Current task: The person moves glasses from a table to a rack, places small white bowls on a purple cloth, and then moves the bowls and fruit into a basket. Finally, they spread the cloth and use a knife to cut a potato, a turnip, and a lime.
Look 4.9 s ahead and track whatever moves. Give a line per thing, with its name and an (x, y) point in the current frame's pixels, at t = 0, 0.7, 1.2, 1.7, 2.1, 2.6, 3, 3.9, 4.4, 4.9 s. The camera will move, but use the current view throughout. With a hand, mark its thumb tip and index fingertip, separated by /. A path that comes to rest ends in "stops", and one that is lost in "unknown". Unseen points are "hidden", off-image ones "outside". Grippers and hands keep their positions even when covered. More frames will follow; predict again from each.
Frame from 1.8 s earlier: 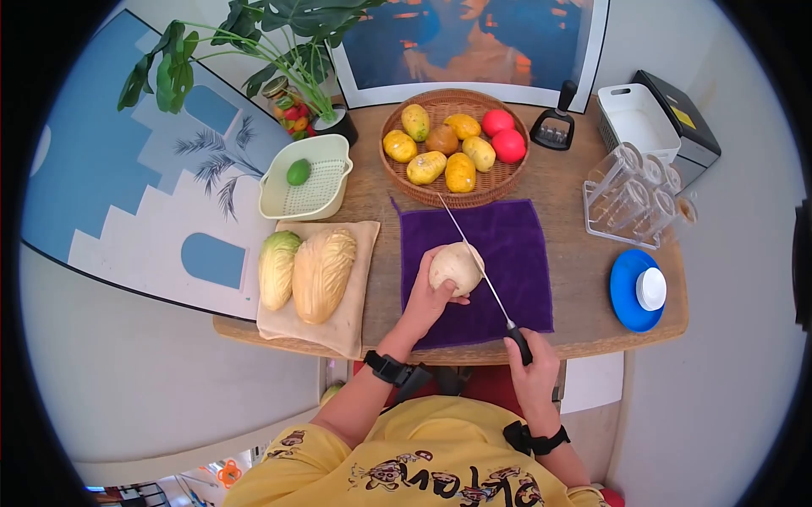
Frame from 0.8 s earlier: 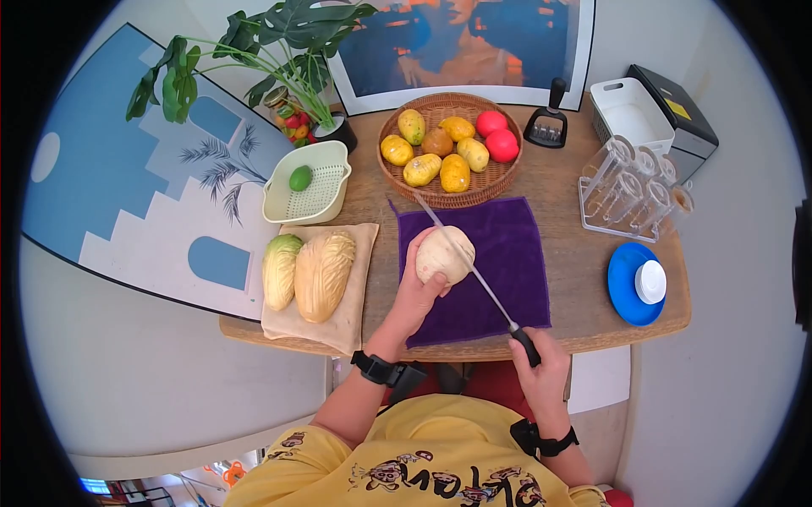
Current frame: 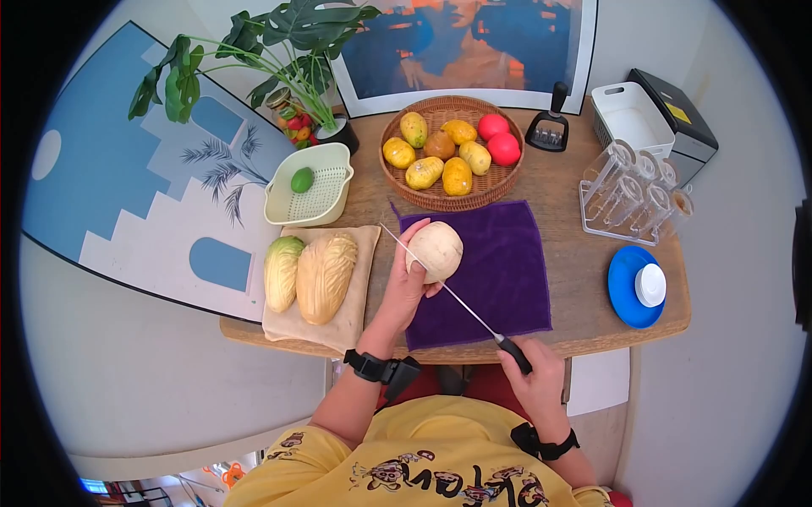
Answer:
round white turnip: (435, 251) (421, 234) (423, 125) (432, 109) stops
large black-handled kitchen knife: (458, 299) (507, 268) (524, 268) (517, 271) (518, 273) (521, 272) (523, 272) (519, 272) (500, 283) (468, 299)
green lime: (302, 180) (302, 180) (302, 180) (302, 180) (302, 180) (308, 177) (310, 178) (463, 294) stops
left hand: (420, 257)/(427, 222) (422, 233)/(411, 207) (422, 109)/(427, 120) (432, 228)/(427, 202) (305, 180)/(292, 161) (320, 188)/(301, 166) (316, 187)/(302, 169) (459, 294)/(471, 274) (453, 299)/(469, 277) (454, 300)/(465, 275)
right hand: (504, 348)/(516, 340) (523, 318)/(520, 322) (533, 306)/(523, 318) (529, 310)/(520, 321) (531, 308)/(523, 319) (530, 309)/(521, 319) (531, 308)/(522, 319) (530, 307)/(521, 319) (516, 331)/(526, 328) (495, 346)/(506, 341)

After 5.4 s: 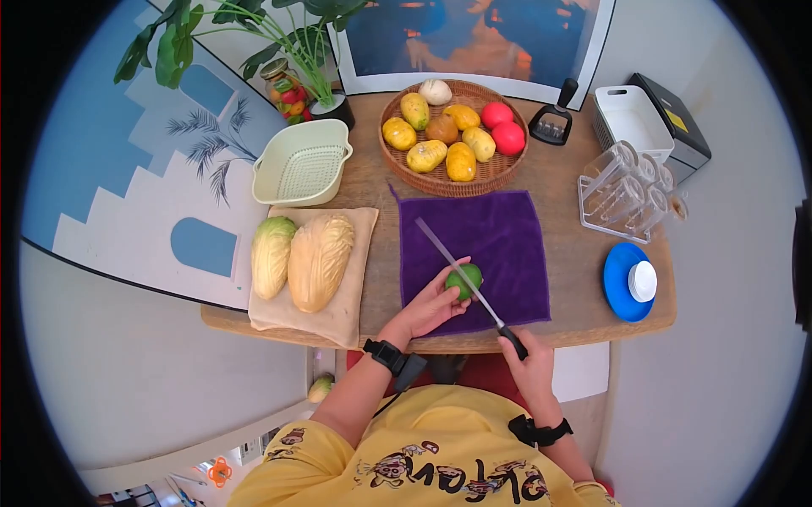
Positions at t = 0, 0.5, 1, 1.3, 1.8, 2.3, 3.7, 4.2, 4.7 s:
large black-handled kitchen knife: (473, 289) (491, 279) (500, 274) (484, 287) (491, 282) (496, 278) (487, 286) (471, 299) (493, 287)
right hand: (503, 337)/(513, 331) (515, 328)/(524, 324) (516, 326)/(526, 322) (511, 334)/(522, 330) (516, 329)/(528, 326) (518, 330)/(529, 327) (516, 334)/(527, 330) (505, 341)/(515, 338) (519, 330)/(530, 328)

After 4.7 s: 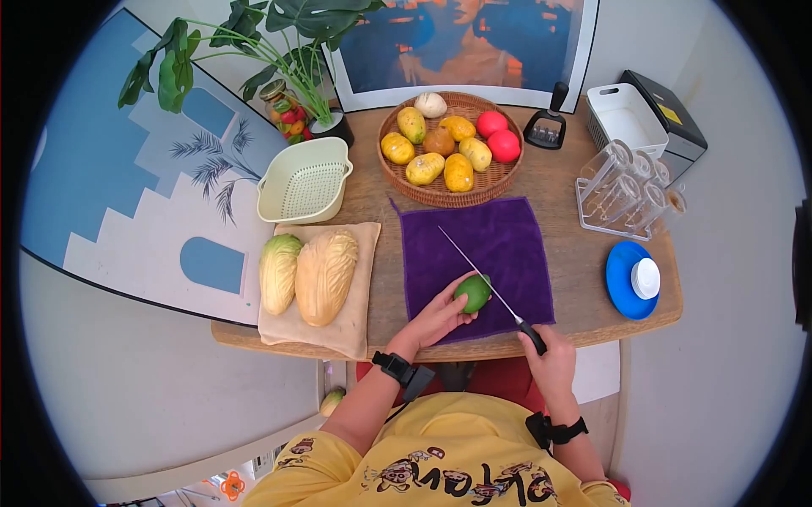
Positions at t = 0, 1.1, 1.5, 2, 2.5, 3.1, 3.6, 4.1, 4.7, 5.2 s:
large black-handled kitchen knife: (495, 293) (475, 300) (495, 288) (484, 294) (473, 300) (481, 295) (492, 286) (477, 307) (477, 301) (517, 274)

